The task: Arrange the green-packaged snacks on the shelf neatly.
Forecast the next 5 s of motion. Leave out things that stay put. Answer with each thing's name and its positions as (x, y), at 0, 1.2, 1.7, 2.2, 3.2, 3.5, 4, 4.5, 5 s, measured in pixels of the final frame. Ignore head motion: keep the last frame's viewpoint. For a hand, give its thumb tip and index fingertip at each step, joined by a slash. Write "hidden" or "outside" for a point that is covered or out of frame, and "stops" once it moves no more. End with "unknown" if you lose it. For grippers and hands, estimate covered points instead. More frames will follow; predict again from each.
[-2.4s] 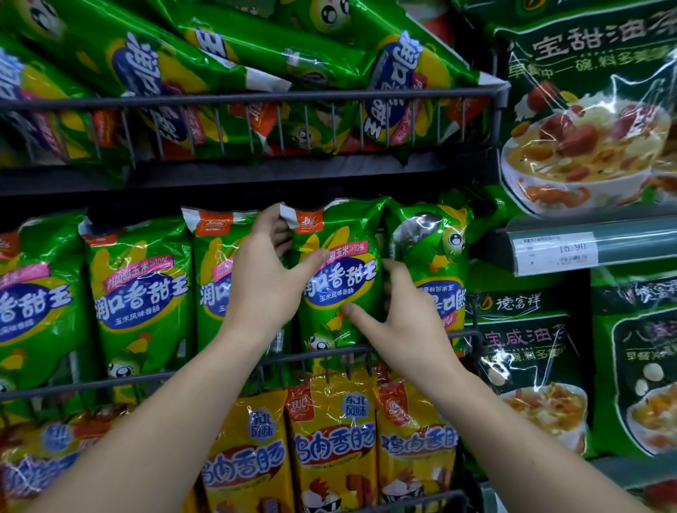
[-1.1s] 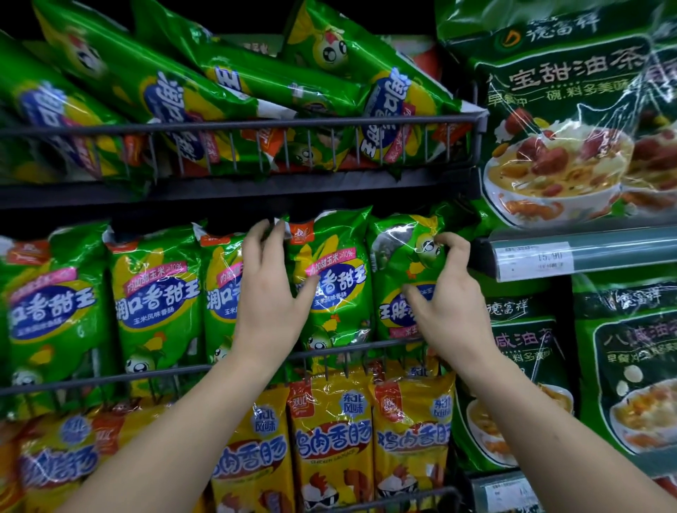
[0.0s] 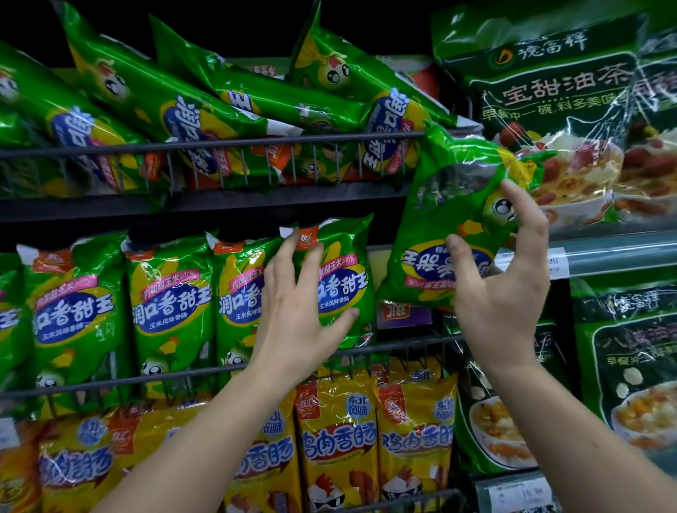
green corn sausage pack: (455, 227) (357, 287) (377, 310) (420, 255) (410, 274) (412, 282) (397, 290) (393, 293) (401, 294)
left hand: (356, 305)/(322, 240) (316, 245)/(303, 228) (360, 246)/(354, 233) (397, 278)/(363, 229) (407, 288)/(382, 242) (409, 286)/(379, 233) (398, 289)/(369, 252) (377, 280)/(348, 257) (356, 271)/(346, 258)
right hand: (453, 235)/(502, 188) (401, 295)/(427, 305) (351, 322)/(371, 272) (414, 246)/(428, 231) (407, 264)/(419, 254) (408, 278)/(434, 251) (399, 292)/(415, 249) (392, 293)/(408, 259) (396, 288)/(426, 255)

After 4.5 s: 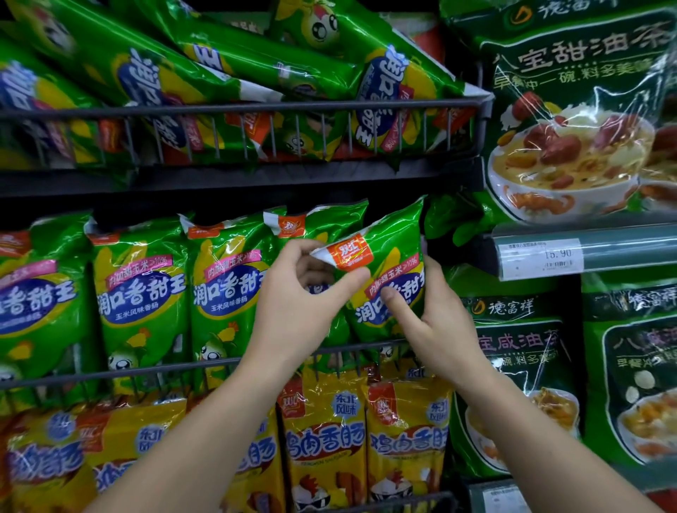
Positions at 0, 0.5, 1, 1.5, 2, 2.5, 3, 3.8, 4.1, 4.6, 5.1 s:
green corn sausage pack: (386, 286) (394, 286) (400, 291) stops
green corn sausage pack: (381, 79) (381, 79) (381, 79) (381, 79) (376, 70) (371, 64) outside outside outside outside outside
left hand: (367, 271)/(335, 245) (343, 261)/(332, 246) (335, 231)/(321, 207) (336, 130)/(320, 100) (315, 51)/(295, 10) (309, 46)/outside (320, 2)/outside outside outside outside outside
right hand: (384, 286)/(404, 248) (389, 281)/(425, 244) (423, 246)/(472, 193) (438, 123)/(465, 75) (384, 82)/(403, 29) (378, 86)/(393, 79) outside outside outside outside outside

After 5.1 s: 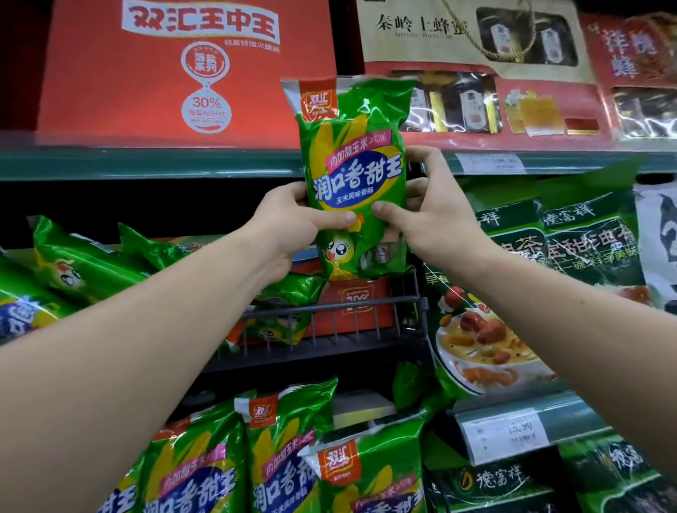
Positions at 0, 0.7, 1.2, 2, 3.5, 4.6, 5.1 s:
green corn sausage pack: (354, 182) (362, 249) (361, 255) (367, 259) (371, 247) stops
green corn sausage pack: (164, 254) (164, 254) (164, 254) (164, 254) (175, 277) (223, 217) (244, 242)
left hand: (357, 223)/(339, 198) (353, 215)/(341, 222) (356, 220)/(329, 227) (334, 236)/(318, 232) (162, 263)/(149, 263) (246, 232)/(221, 222) (260, 245)/(234, 236)
right hand: (375, 205)/(396, 155) (382, 244)/(393, 250) (382, 257)/(380, 198) (374, 277)/(379, 215) (224, 292)/(239, 260) (285, 225)/(291, 216) (292, 250)/(299, 236)

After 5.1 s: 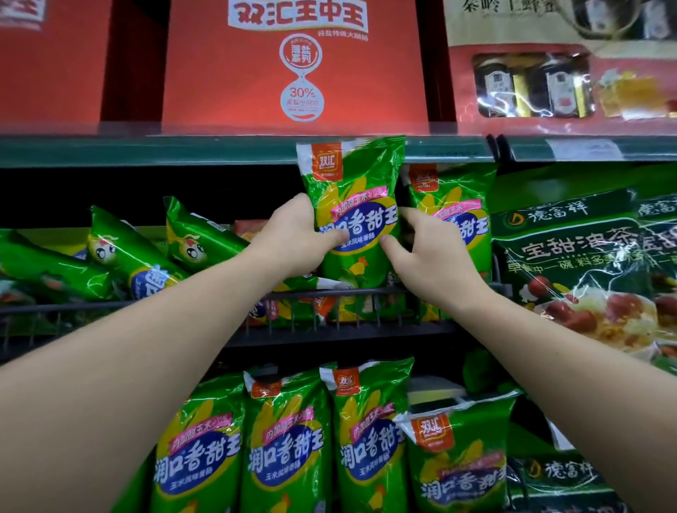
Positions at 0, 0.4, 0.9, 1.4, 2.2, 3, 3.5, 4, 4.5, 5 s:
green corn sausage pack: (357, 222) (362, 229) (361, 238) (360, 238) (372, 230) stops
green corn sausage pack: (212, 245) (212, 245) (212, 245) (248, 274) (249, 270) (268, 200) (270, 207) (276, 231) (275, 240) (282, 244)
left hand: (352, 228)/(325, 218) (358, 231)/(330, 232) (356, 233)/(327, 237) (325, 247)/(296, 234) (283, 270)/(279, 248) (241, 176)/(250, 187) (238, 182)/(257, 196) (243, 208)/(261, 221) (249, 218)/(262, 230) (246, 234)/(249, 241)
right hand: (381, 233)/(384, 221) (384, 243)/(402, 203) (390, 256)/(393, 222) (400, 262)/(396, 229) (376, 271)/(378, 244) (284, 248)/(323, 208) (292, 212)/(320, 183) (296, 227)/(330, 186) (294, 236)/(311, 173) (306, 242)/(328, 204)

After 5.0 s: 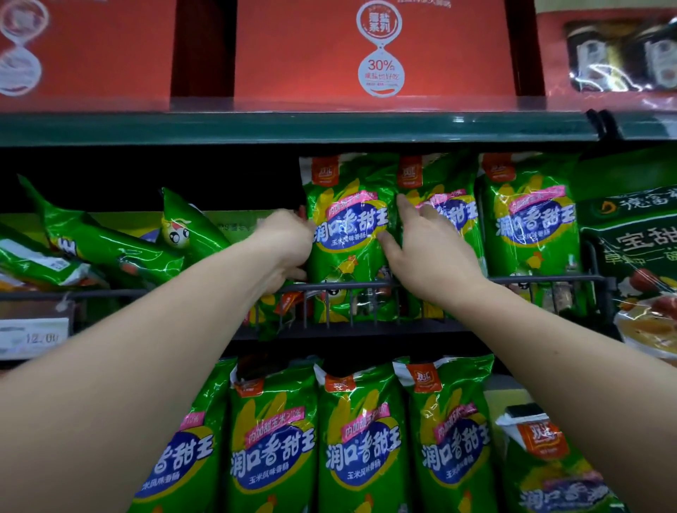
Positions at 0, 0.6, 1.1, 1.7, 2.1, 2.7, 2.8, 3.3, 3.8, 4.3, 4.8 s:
green corn sausage pack: (201, 241) (201, 241) (201, 241) (201, 241) (228, 276) (187, 270) (179, 272) (191, 256) (173, 223) (171, 173) (211, 154)
left hand: (316, 220)/(314, 227) (341, 224)/(313, 223) (342, 225)/(312, 226) (271, 241)/(266, 219) (253, 271)/(254, 246) (169, 277)/(172, 215) (168, 277)/(173, 215) (162, 267)/(156, 190) (176, 221)/(114, 148) (219, 225)/(205, 186) (249, 210)/(245, 180)
right hand: (381, 229)/(402, 188) (382, 230)/(388, 181) (385, 235)/(394, 188) (386, 240)/(391, 215) (341, 256)/(344, 229) (210, 271)/(231, 231) (205, 273)/(232, 244) (219, 256)/(252, 221) (223, 229)/(245, 209) (236, 202)/(254, 187) (259, 174)/(273, 173)

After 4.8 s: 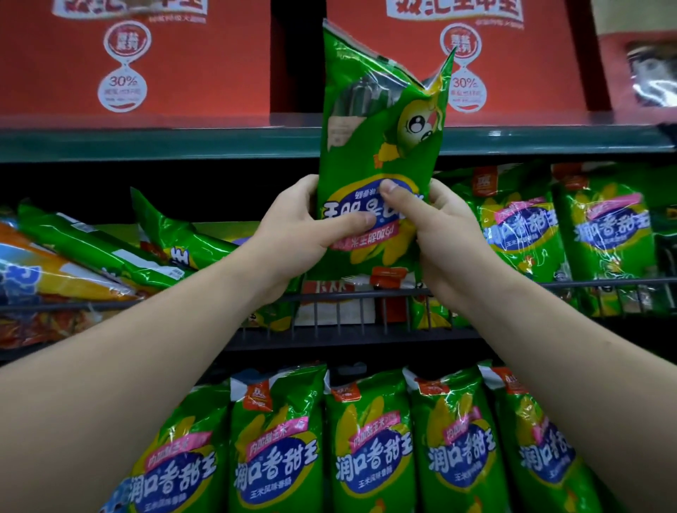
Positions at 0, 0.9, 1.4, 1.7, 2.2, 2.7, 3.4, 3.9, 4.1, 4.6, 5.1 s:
green corn sausage pack: (379, 169) (442, 241) (454, 231) (465, 195) (447, 170) (380, 171) (355, 235) (356, 242) (356, 245) (356, 251) (351, 257)
left hand: (378, 220)/(355, 192) (390, 244)/(382, 204) (409, 216)/(386, 105) (403, 189)/(313, 95) (401, 205)/(360, 189) (373, 219)/(352, 185) (354, 216)/(347, 202) (342, 202)/(349, 216) (346, 205)/(342, 218) (341, 211)/(327, 229) (337, 210)/(322, 228)
right hand: (381, 187)/(382, 186) (404, 232)/(416, 159) (418, 231)/(427, 211) (437, 196)/(449, 191) (417, 181)/(415, 181) (374, 184)/(380, 174) (352, 239)/(367, 218) (367, 219)/(386, 188) (368, 219)/(393, 190) (371, 226)/(380, 185) (376, 225)/(378, 191)

